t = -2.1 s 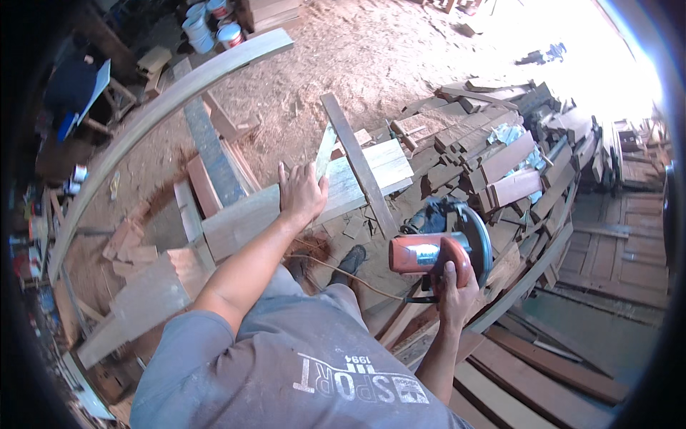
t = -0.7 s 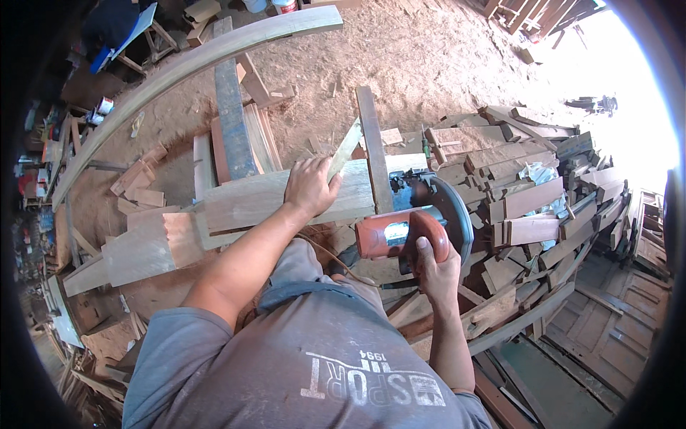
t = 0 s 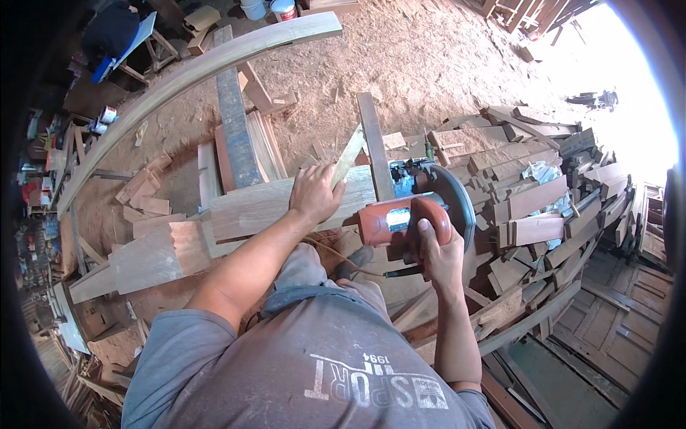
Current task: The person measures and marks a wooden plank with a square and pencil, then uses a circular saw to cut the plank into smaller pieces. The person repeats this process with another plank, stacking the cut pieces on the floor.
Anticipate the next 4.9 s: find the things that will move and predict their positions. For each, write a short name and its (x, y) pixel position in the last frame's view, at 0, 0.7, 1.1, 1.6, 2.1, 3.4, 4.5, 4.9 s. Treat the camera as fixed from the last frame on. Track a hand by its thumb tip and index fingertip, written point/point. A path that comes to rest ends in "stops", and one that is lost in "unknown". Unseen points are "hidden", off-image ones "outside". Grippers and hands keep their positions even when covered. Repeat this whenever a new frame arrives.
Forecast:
red circular saw: (417, 214) (414, 204) (412, 195) (409, 185) (403, 175) (396, 285) hidden (390, 271)
braced wooden T-square saw guide: (370, 153) (371, 149) (370, 146) (370, 145) (370, 142) (355, 177) (341, 177) (362, 173)
short pale wooden plank: (319, 199) (315, 199) (313, 199) (311, 200) (309, 204) (372, 195) (363, 191) (348, 198)
left hand: (343, 182)/(333, 166) (344, 183)/(334, 166) (343, 182)/(333, 164) (342, 182)/(334, 163) (339, 181)/(334, 167) (327, 178)/(319, 165) (321, 186)/(312, 172) (334, 182)/(323, 169)
right hand: (421, 222)/(421, 216) (421, 206)/(420, 201) (420, 196)/(417, 189) (419, 183)/(416, 179) (416, 164)/(411, 163) (402, 275)/(401, 281) (437, 196)/(431, 180) (425, 177)/(434, 162)

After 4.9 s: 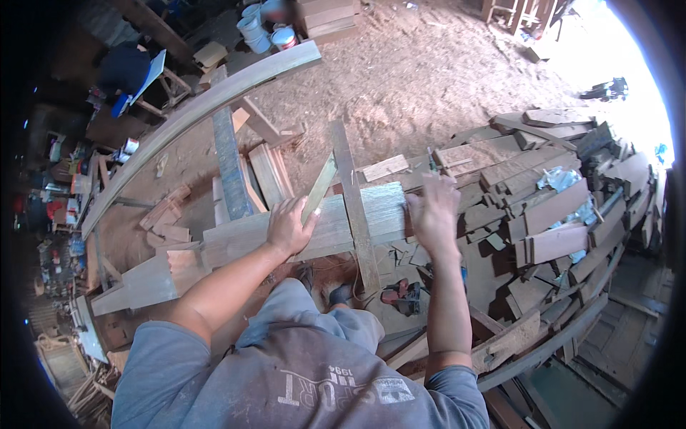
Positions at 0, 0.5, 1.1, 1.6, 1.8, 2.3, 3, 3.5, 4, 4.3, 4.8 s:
braced wooden T-square saw guide: (345, 202) (347, 196) (484, 364) (479, 368) (482, 361) stops
short pale wooden plank: (309, 228) (296, 242) (296, 242) (296, 242) (296, 242) (296, 242) (266, 242) (271, 268) (218, 245) (183, 414) outside
left hand: (316, 212)/(306, 199) (324, 202)/(314, 192) (309, 227)/(312, 219) outside unknown
right hand: (409, 201)/(421, 183) (384, 257)/(378, 262) (471, 359)/(471, 350) (469, 378)/(467, 375) (468, 374)/(464, 377) (439, 284)/(446, 280) (416, 203)/(414, 204) (427, 267)/(422, 266) (349, 285)/(417, 270) (396, 264)/(450, 250) (518, 257)/(520, 232)

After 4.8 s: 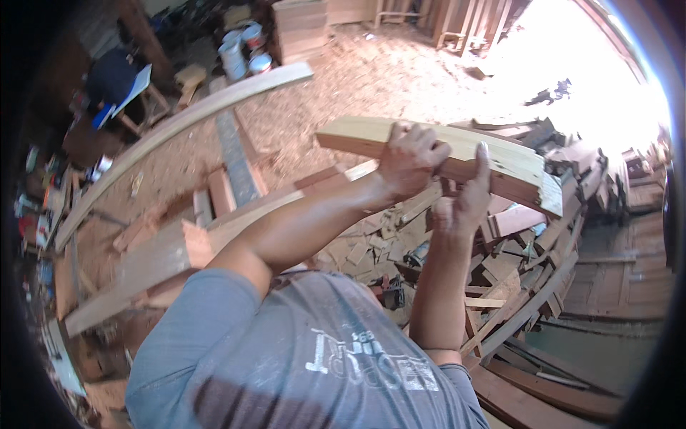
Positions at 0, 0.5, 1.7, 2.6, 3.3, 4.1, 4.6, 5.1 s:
short pale wooden plank: (439, 156) (314, 185) (278, 204) (242, 217) (234, 220) (242, 217) (264, 213) (275, 209)
left hand: (439, 164)/(441, 155) (394, 225)/(391, 210) (261, 256)/(260, 266) (237, 247)/(243, 253) (241, 251)/(242, 251) (236, 250)/(236, 251) (233, 253)/(232, 258) (230, 256)/(229, 259)
right hand: (483, 154)/(481, 154) (430, 190)/(420, 186) (372, 186)/(368, 187) (344, 196)/(342, 196) (347, 195)/(343, 196) (344, 198)/(342, 202) (336, 202)/(341, 218) (378, 181)/(386, 182)

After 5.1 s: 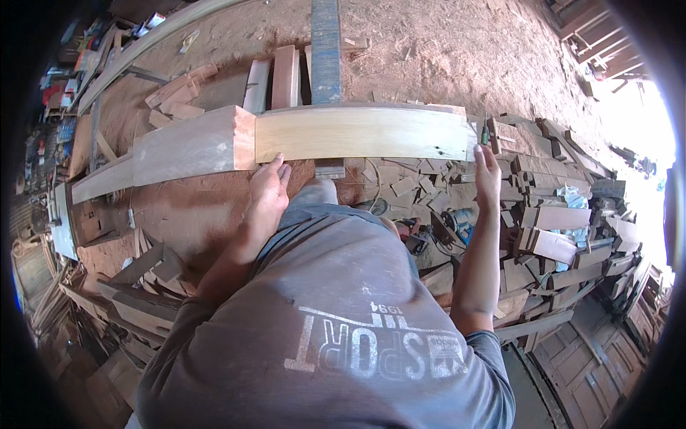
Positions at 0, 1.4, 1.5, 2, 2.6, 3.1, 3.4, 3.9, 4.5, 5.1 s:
short pale wooden plank: (367, 134) (372, 132) (372, 133) (369, 129) (362, 130) (362, 128) (360, 129) (368, 130) (384, 123) (372, 123)
left hand: (280, 155)/(276, 155) (274, 168)/(256, 145) (273, 167)/(258, 145) (273, 167)/(256, 143) (268, 174)/(255, 159) (322, 182)/(315, 169) (376, 162)/(371, 117) (370, 160)/(379, 112) (367, 157)/(378, 107) (397, 120)/(387, 105)
right hand: (479, 147)/(481, 149) (465, 150)/(473, 145) (465, 150)/(472, 148) (454, 134)/(471, 123) (476, 125)/(470, 126) (473, 125)/(470, 132) (473, 122)/(467, 127) (482, 130)/(479, 135) (483, 139)/(480, 139) (373, 143)/(394, 152)

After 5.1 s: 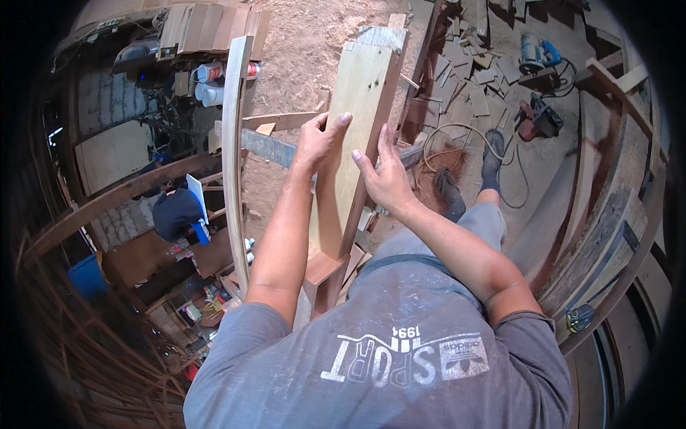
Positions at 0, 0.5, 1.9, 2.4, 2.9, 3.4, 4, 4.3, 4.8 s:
metal try square with black handle: hidden hidden (627, 234) (529, 185) (384, 125) (385, 117) (383, 118) (383, 118) (375, 117)
dark pencil with blue tip: hidden hidden (621, 252) (540, 221) (462, 144) (467, 135) (453, 126) (449, 125) (427, 115)
left hand: (349, 115)/(342, 116) (347, 117)/(343, 116) (333, 96)/(328, 85) (401, 159)/(393, 114) (356, 148)/(351, 141) (370, 137)/(358, 132) (370, 137)/(360, 140) stops
right hand: (358, 152)/(389, 124) (357, 154)/(388, 127) (612, 249)/(620, 247) (534, 214)/(543, 200) (445, 132)/(445, 125) (475, 109)/(446, 124) (431, 114)/(424, 108) (425, 115)/(419, 108) (397, 110)/(393, 106)

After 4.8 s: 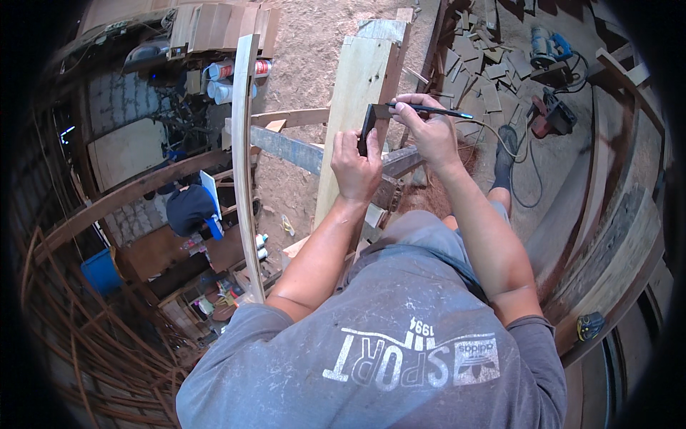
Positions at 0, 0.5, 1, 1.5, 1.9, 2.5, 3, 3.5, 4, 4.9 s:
metal try square with black handle: (378, 113) (377, 115) (366, 97) (348, 111) (351, 105) (349, 103) (344, 103) (472, 45) (636, 222) hidden
dark pencil with blue tip: (431, 109) (424, 108) (487, 106) (491, 114) (477, 94) (420, 76) (438, 76) (566, 145) (605, 260) hidden
left hand: (373, 132)/(363, 135) (375, 134)/(366, 135) (355, 131)/(348, 132) (388, 149)/(379, 122) (398, 141)/(393, 120) (400, 140)/(391, 117) (394, 136)/(383, 115) (400, 74)/(387, 37) (426, 78)/(420, 56) (365, 105)/(337, 92)
right hand: (400, 105)/(397, 101) (393, 105)/(394, 100) (444, 91)/(440, 83) (457, 113)/(454, 107) (443, 97)/(441, 93) (393, 91)/(391, 87) (407, 93)/(397, 85) (516, 85)/(535, 30) (613, 245)/(618, 248) unknown

